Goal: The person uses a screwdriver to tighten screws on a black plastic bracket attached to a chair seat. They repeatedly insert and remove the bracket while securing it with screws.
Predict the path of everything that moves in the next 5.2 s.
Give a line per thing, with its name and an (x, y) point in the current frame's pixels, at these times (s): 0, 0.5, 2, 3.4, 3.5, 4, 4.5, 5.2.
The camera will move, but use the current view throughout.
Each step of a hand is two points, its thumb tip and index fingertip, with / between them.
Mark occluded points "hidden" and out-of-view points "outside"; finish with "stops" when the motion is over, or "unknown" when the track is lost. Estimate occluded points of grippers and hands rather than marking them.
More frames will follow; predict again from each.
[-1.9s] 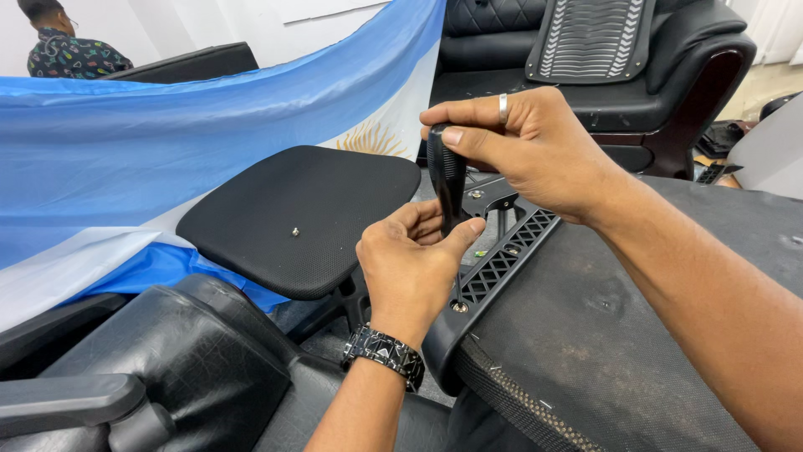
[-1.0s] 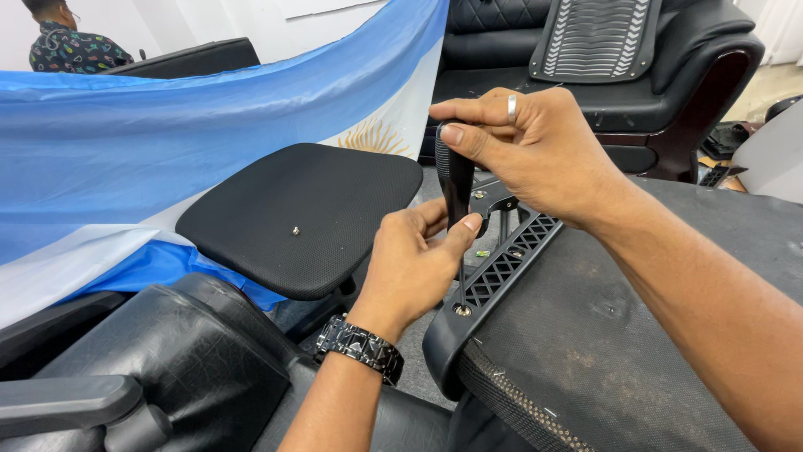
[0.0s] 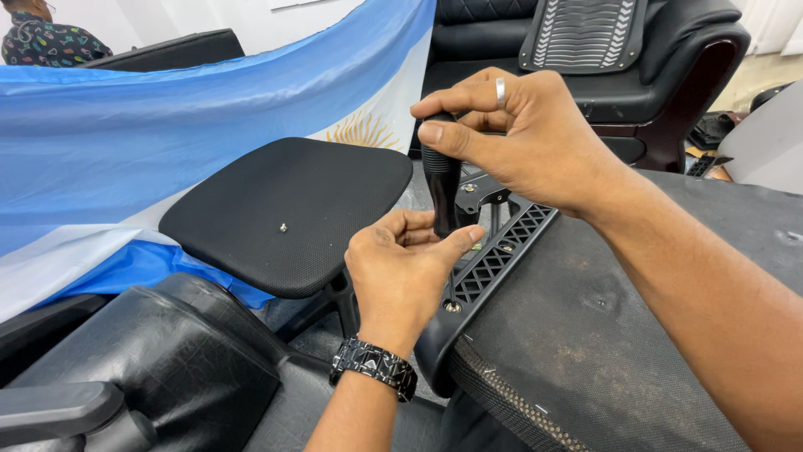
left hand: (472, 230)/(438, 229) (460, 264)/(462, 258) (464, 221)/(444, 200) (482, 216)/(449, 214) (482, 223)/(452, 220) (480, 214)/(450, 209) (468, 208)/(468, 207) (473, 204)/(482, 205)
right hand: (432, 136)/(423, 112) (433, 140)/(417, 107) (435, 121)/(414, 106) (428, 142)/(417, 110) (432, 141)/(427, 114) (437, 144)/(427, 114) (445, 125)/(422, 93) (447, 130)/(431, 99)

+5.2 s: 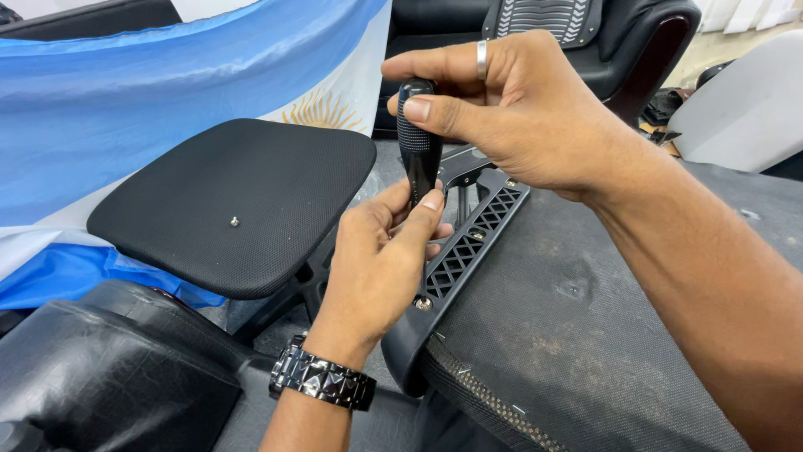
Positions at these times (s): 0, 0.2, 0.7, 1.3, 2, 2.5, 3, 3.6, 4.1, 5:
black-handled screwdriver: (422, 180) (423, 181) (418, 180) (416, 185) (409, 182) (412, 176) (417, 175) (412, 179) (410, 177) (403, 182)
left hand: (444, 192)/(454, 193) (446, 205)/(438, 199) (442, 202)/(445, 184) (452, 209)/(432, 212) (436, 206)/(423, 202) (431, 198)/(426, 192) (436, 200)/(404, 189) (448, 198)/(423, 186) (441, 199)/(426, 194) (435, 199)/(414, 191)
right hand: (411, 107)/(391, 70) (411, 113)/(390, 78) (400, 112)/(393, 57) (378, 121)/(393, 89) (402, 96)/(388, 80) (386, 96)/(385, 61) (383, 96)/(391, 67) (390, 106)/(387, 79) (405, 103)/(392, 76) (402, 113)/(373, 87)

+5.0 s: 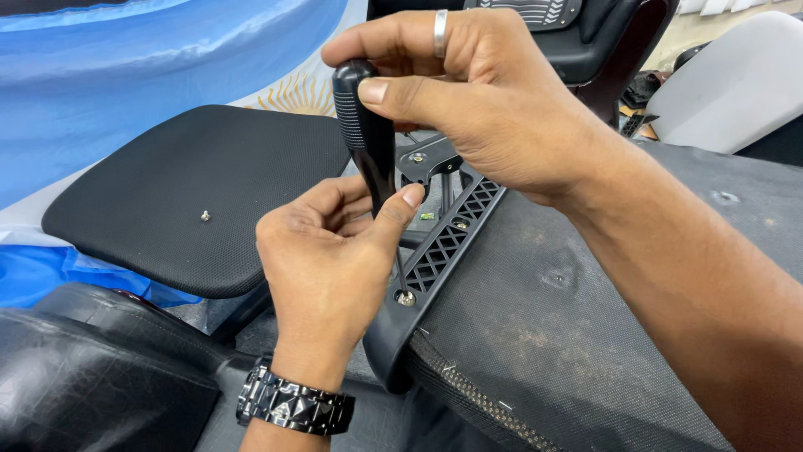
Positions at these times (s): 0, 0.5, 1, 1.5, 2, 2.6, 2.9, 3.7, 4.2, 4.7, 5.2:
black-handled screwdriver: (378, 173) (387, 171) (387, 178) (396, 168) (389, 167) (380, 171) (389, 173) (391, 165) stops
left hand: (414, 191)/(391, 182) (418, 189)/(410, 179) (430, 194)/(380, 213) (427, 189)/(399, 184) (418, 194)/(402, 194) (417, 195)/(407, 187) (425, 208)/(395, 195) (413, 196)/(413, 183) (427, 194)/(397, 189) (427, 194)/(396, 181) (423, 193)/(404, 175)
right hand: (373, 95)/(341, 65) (345, 86)/(335, 43) (331, 108)/(331, 78) (372, 72)/(344, 65) (348, 75)/(343, 34) (342, 85)/(331, 40) (355, 98)/(351, 71) (368, 50)/(326, 39) (355, 100)/(361, 50) (371, 67)/(349, 49) (367, 80)/(342, 23)

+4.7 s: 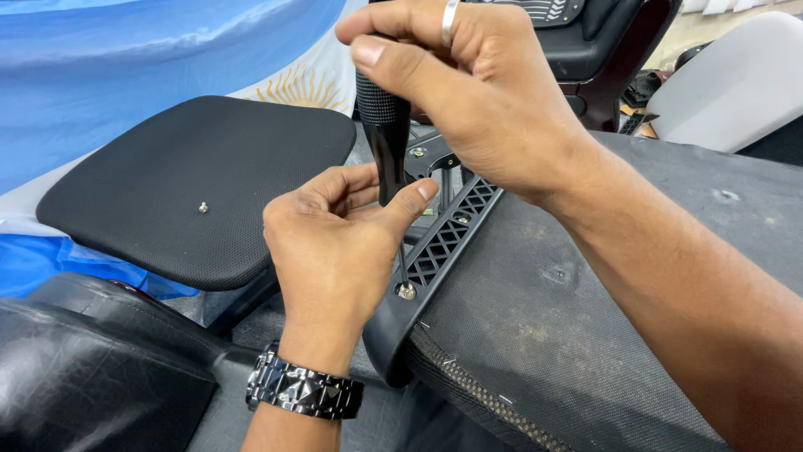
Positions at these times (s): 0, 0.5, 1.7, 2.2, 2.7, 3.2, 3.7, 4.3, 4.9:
left hand: (427, 185)/(397, 172) (424, 185)/(404, 166) (431, 183)/(380, 191) (430, 182)/(380, 190) (425, 180)/(374, 196) (425, 178)/(375, 196) (408, 171)/(400, 168) (410, 171)/(398, 168) (423, 174)/(392, 188)
right hand: (372, 53)/(351, 35) (368, 67)/(344, 7) (353, 78)/(338, 20) (358, 72)/(339, 20) (349, 91)/(332, 40) (359, 78)/(335, 33) (374, 60)/(330, 32) (365, 58)/(318, 28) (360, 66)/(348, 52)

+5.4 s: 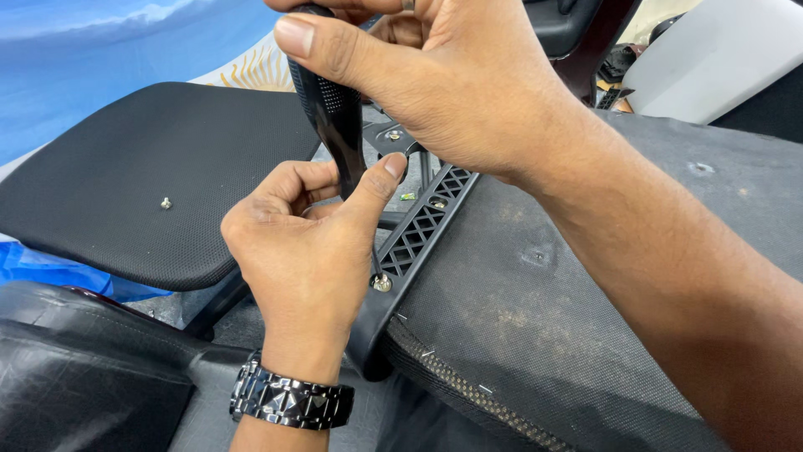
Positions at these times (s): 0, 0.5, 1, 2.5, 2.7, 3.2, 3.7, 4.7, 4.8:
small silver screw: (381, 281) (378, 282) (384, 279) (370, 286) (368, 288) (367, 291) (367, 289) (368, 284) (367, 281)
left hand: (391, 160)/(359, 178) (389, 158)/(358, 173) (395, 164)/(374, 165) (392, 157)/(358, 171) (384, 153)/(372, 143) (398, 159)/(358, 164) (383, 219)/(374, 206) (378, 219)/(370, 209) (378, 224)/(372, 212)
right hand: (326, 53)/(307, 39) (317, 42)/(336, 64) (335, 24)/(331, 58) (286, 41)/(279, 8) (296, 29)/(277, 4) (296, 43)/(292, 10) (288, 38)/(285, 2) (275, 41)/outside (286, 36)/outside

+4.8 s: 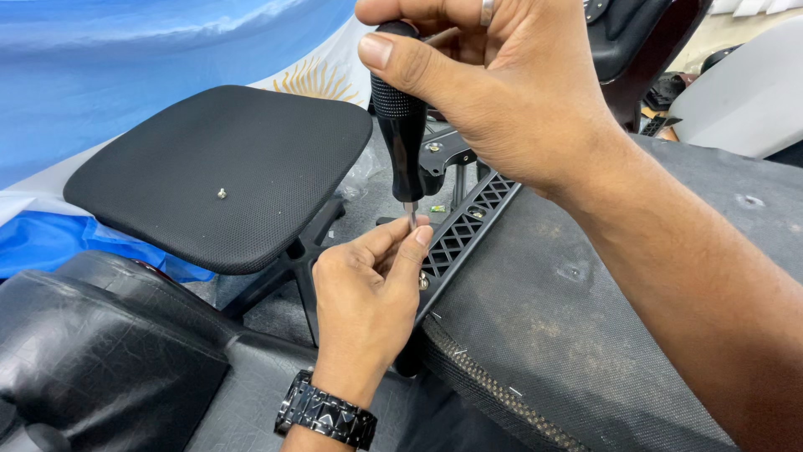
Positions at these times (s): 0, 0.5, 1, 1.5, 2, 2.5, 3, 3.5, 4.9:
black-handled screwdriver: (403, 148) (406, 148) (401, 152) (402, 157) (404, 154) (402, 148) (412, 150) (427, 157) (444, 139)
left hand: (427, 229)/(419, 218) (429, 228)/(417, 222) (436, 264)/(416, 249) (430, 278)/(409, 259) (427, 277)/(407, 258) (427, 275)/(405, 258) (429, 280)/(407, 264) (434, 285)/(409, 269) (439, 272)/(418, 263)
right hand: (379, 56)/(375, 14) (375, 59)/(379, 21) (387, 52)/(361, 21) (366, 78)/(362, 20) (369, 83)/(375, 26) (366, 79)/(372, 32) (381, 70)/(383, 21) (409, 77)/(411, 32) (423, 74)/(440, 4)

